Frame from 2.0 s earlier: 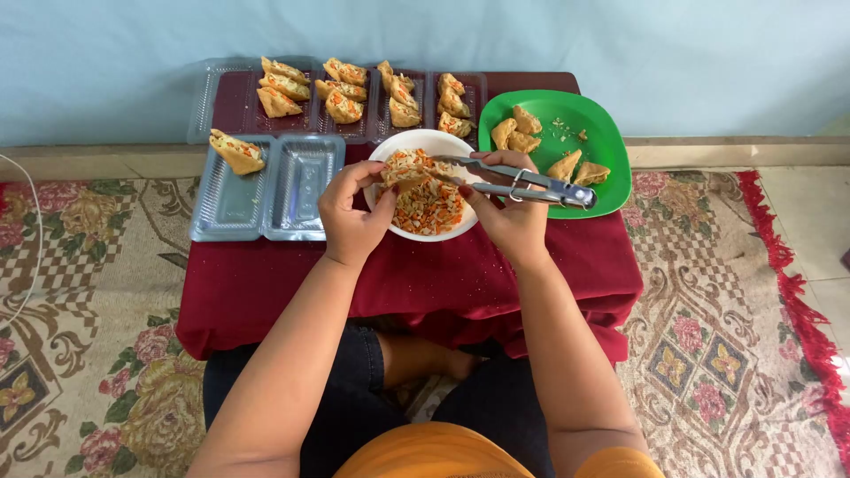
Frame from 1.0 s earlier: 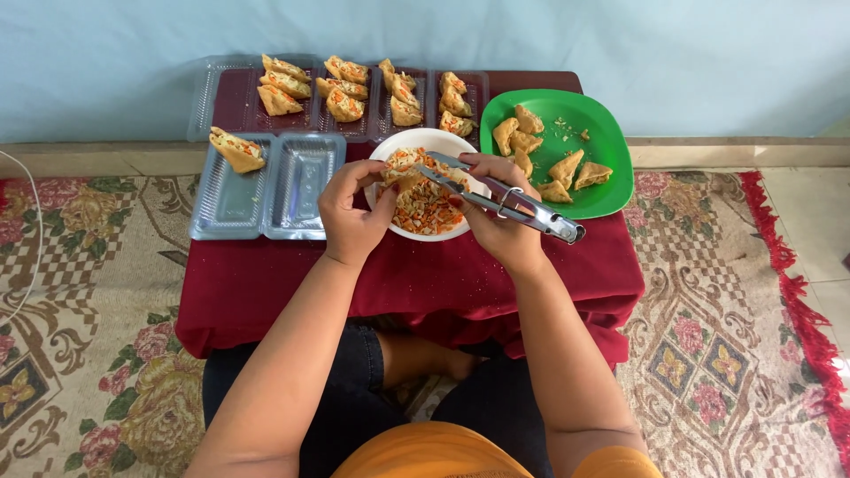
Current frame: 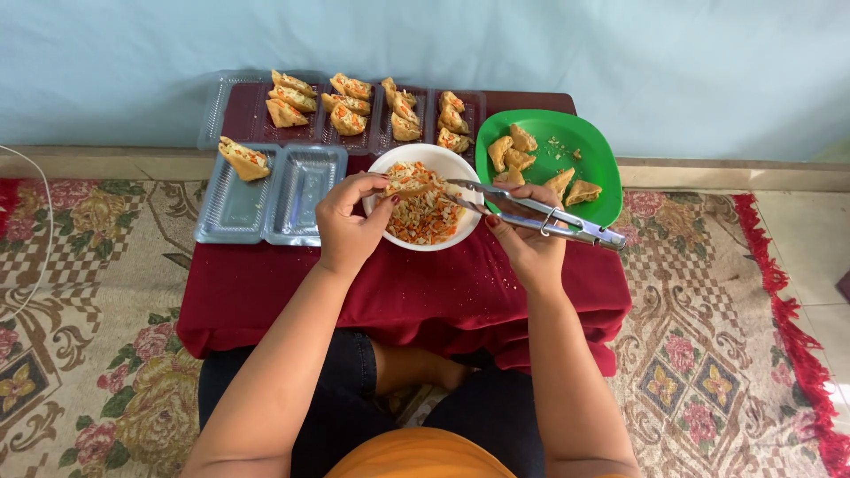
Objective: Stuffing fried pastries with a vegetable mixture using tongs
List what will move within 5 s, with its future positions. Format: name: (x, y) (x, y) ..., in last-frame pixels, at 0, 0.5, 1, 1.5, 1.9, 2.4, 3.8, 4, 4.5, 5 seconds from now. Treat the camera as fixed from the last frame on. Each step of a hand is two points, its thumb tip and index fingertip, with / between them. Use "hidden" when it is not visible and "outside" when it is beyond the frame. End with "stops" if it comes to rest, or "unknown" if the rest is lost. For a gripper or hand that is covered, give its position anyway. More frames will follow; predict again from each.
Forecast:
metal tongs: (538, 215) (518, 234) (515, 237) (513, 238) (515, 238) (631, 185) (510, 127) (495, 130) (492, 131) (503, 139)
triangular fried pastry: (410, 182) (254, 167) (241, 188) (243, 186) stops
triangular fried pastry: (522, 138) (522, 138) (522, 138) (522, 138) (522, 138) (522, 138) (398, 174) (408, 177) (391, 171) (385, 167)
left hand: (390, 198)/(384, 186) (236, 179)/(232, 150) (218, 195)/(219, 169) (221, 197)/(224, 168) (243, 177)/(249, 170) (361, 149)/(370, 172) (403, 187)/(392, 160) (400, 190)/(392, 169) (402, 188)/(391, 147) (391, 183)/(384, 140)
right hand: (489, 215)/(517, 195) (472, 229)/(501, 212) (469, 233)/(499, 216) (468, 236)/(497, 218) (469, 234)/(500, 217) (584, 171)/(619, 167) (467, 171)/(468, 131) (462, 169)/(465, 135) (456, 155)/(464, 123) (461, 176)/(467, 141)

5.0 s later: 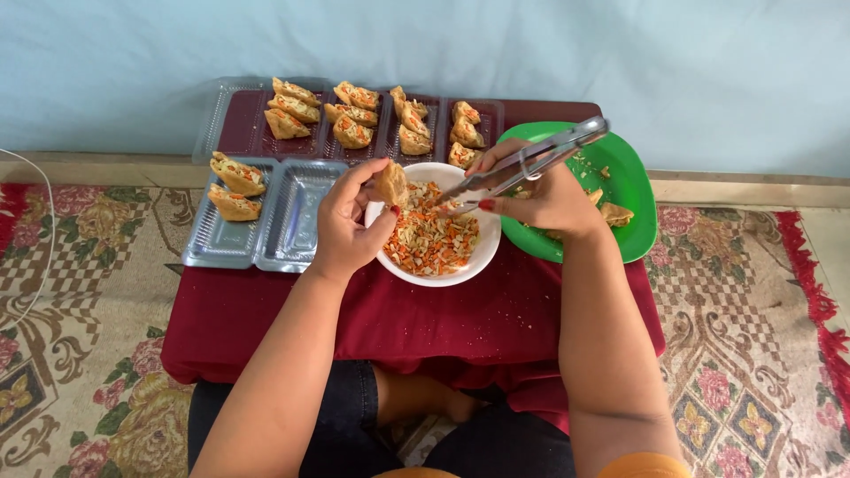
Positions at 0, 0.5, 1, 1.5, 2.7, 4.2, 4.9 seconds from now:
metal tongs: (522, 165) (491, 179) (472, 211) (531, 169) (528, 169) (567, 163) (543, 173)
left hand: (393, 210)/(385, 163) (389, 202)/(388, 169) (382, 204)/(386, 170) (389, 208)/(385, 168) (410, 220)/(396, 170) (406, 221)/(384, 182) (407, 225)/(387, 182)
right hand: (472, 206)/(479, 165) (451, 221)/(448, 190) (435, 239)/(423, 214) (489, 207)/(485, 174) (480, 190)/(499, 158) (514, 177)/(542, 146) (495, 188)/(517, 158)

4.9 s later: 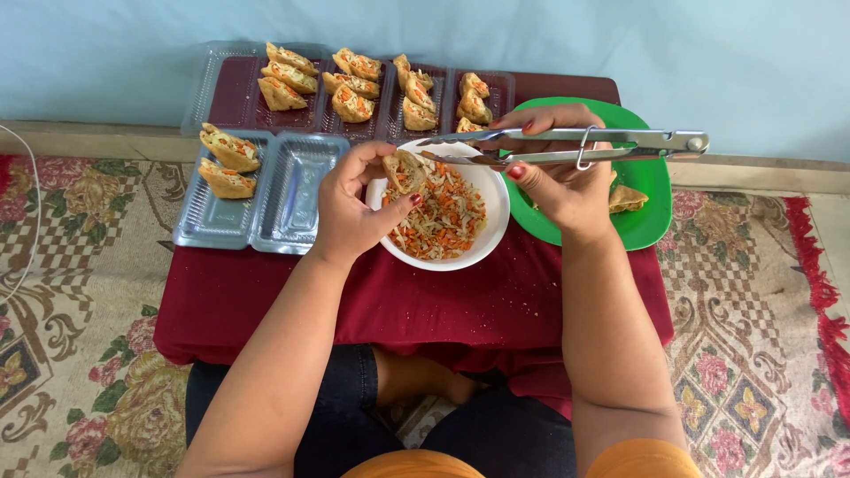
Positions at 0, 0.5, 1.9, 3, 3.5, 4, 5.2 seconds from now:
metal tongs: (563, 146) (494, 179) (548, 154) (578, 146) (541, 157) (545, 149) (544, 165)
left hand: (414, 200)/(393, 154) (408, 187)/(384, 145) (411, 197)/(388, 145) (406, 189)/(381, 140) (413, 197)/(387, 145) (390, 185)/(392, 144) (408, 202)/(396, 148)
right hand: (511, 161)/(535, 129) (458, 204)/(453, 172) (495, 169)/(521, 132) (516, 173)/(538, 139) (490, 172)/(519, 137) (491, 173)/(510, 139) (487, 181)/(513, 145)

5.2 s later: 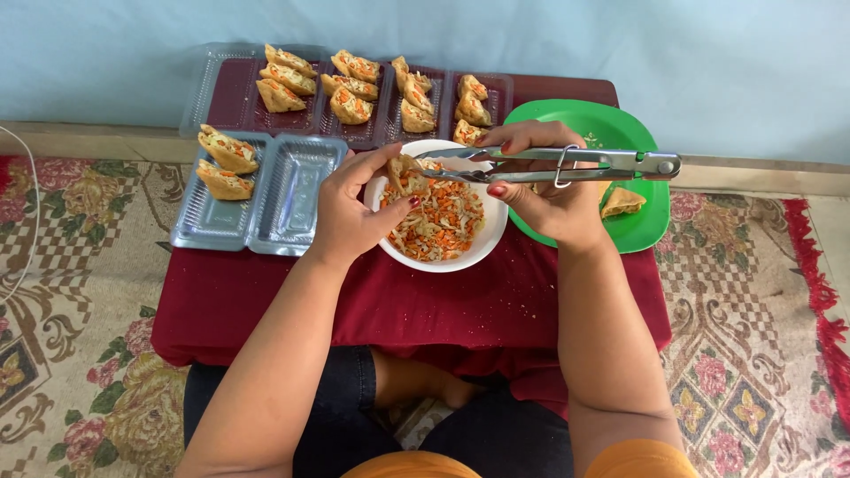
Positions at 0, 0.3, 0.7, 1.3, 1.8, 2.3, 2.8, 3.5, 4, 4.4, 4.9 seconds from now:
metal tongs: (545, 165) (521, 182) (523, 175) (510, 158) (547, 155) (564, 144) (549, 145) (543, 149) (554, 158) (540, 173) (528, 184)
left hand: (408, 202)/(397, 148) (413, 204)/(405, 152) (417, 206)/(404, 154) (414, 197)/(392, 142) (419, 202)/(400, 155) (421, 203)/(399, 162) (408, 192)/(394, 147) (424, 210)/(393, 179) stops
right hand: (487, 181)/(513, 145) (462, 202)/(479, 174) (468, 195)/(487, 163) (464, 189)/(474, 158) (489, 176)/(516, 141) (509, 170)/(533, 134) (494, 169)/(518, 130) (488, 168)/(514, 130) (501, 173)/(531, 137) (477, 191)/(505, 157) (466, 201)/(490, 174)

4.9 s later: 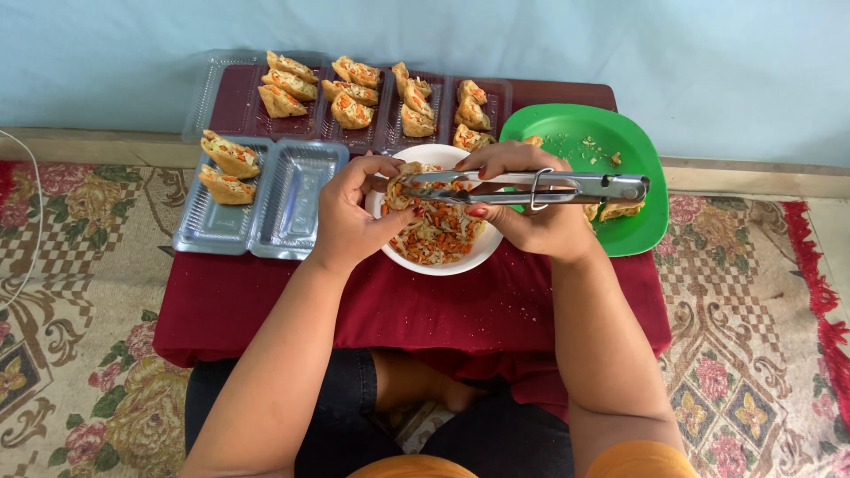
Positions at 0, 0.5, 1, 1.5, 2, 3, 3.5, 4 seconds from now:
metal tongs: (525, 187) (529, 183) (530, 157) (554, 152) (546, 165) (532, 171) (534, 174) (517, 178)
left hand: (423, 212)/(392, 177) (420, 208)/(392, 174) (409, 201)/(388, 171) (409, 204)/(391, 172) stops
right hand: (464, 205)/(487, 178) (471, 204)/(494, 174) (480, 181)/(498, 149) (502, 171)/(526, 140) (490, 184)/(513, 150) (477, 189)/(501, 159) (481, 193)/(504, 163) (462, 204)/(481, 172)

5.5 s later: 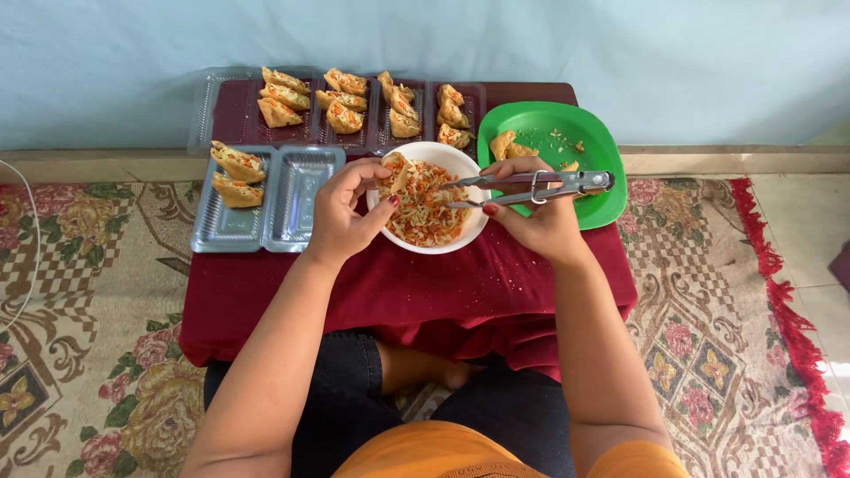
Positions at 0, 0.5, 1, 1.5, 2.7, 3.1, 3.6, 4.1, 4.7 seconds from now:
metal tongs: (527, 189) (492, 199) (560, 107) (531, 130) (534, 140) (526, 146) (518, 149) (516, 150) (531, 147)
triangular fried pastry: (393, 174) (396, 165) (407, 153) (405, 158) (410, 165) stops
left hand: (396, 201)/(385, 176) (399, 186)/(392, 164) (406, 176)/(398, 134) (413, 181)/(398, 139) (397, 177)/(404, 150) (399, 176)/(404, 143) (408, 186)/(407, 145) (407, 186)/(407, 143) (409, 184)/(401, 167)
right hand: (483, 205)/(500, 173) (453, 217)/(462, 195) (514, 123)/(541, 98) (491, 148)/(510, 123) (491, 164)/(510, 133) (484, 164)/(504, 137) (476, 168)/(494, 141) (475, 168)/(493, 141) (488, 168)/(508, 142)

